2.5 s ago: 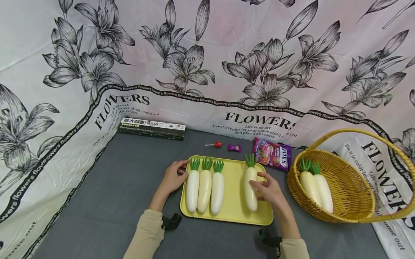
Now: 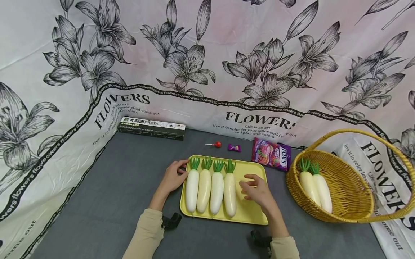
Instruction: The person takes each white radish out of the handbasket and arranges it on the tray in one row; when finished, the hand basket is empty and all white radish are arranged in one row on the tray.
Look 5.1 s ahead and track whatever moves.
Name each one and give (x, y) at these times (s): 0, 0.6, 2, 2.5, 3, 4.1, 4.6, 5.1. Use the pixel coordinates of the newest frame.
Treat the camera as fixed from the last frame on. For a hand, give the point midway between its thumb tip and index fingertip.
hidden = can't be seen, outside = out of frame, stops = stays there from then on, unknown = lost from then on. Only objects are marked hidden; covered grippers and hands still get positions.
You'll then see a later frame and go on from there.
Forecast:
white radish with green top: (322, 190) (322, 190) (322, 190) (322, 190) (322, 190) (322, 190) (325, 185) (327, 181)
right hand: (245, 179) (257, 173) (291, 162) (305, 159) (310, 159) (322, 175) unknown

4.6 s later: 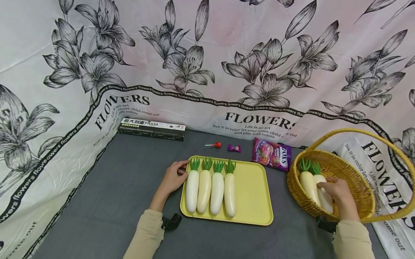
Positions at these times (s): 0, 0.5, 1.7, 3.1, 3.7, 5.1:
white radish with green top: (325, 187) (326, 181) (300, 173) (258, 179) (248, 186) (242, 190)

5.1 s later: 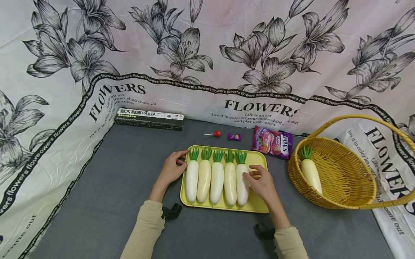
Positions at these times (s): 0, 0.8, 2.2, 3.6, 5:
right hand: (249, 169) (263, 161) (289, 151) (313, 148) (312, 163)

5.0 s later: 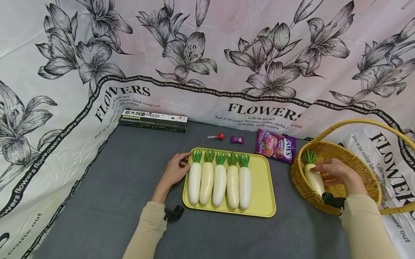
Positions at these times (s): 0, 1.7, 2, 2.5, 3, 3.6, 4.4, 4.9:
cream-white radish with green top: (314, 178) (322, 171) (317, 170) (298, 173) (278, 175) (264, 184) (259, 188) (260, 188)
right hand: (316, 168) (326, 158) (320, 156) (300, 159) (279, 163) (267, 171) (262, 175) (263, 173)

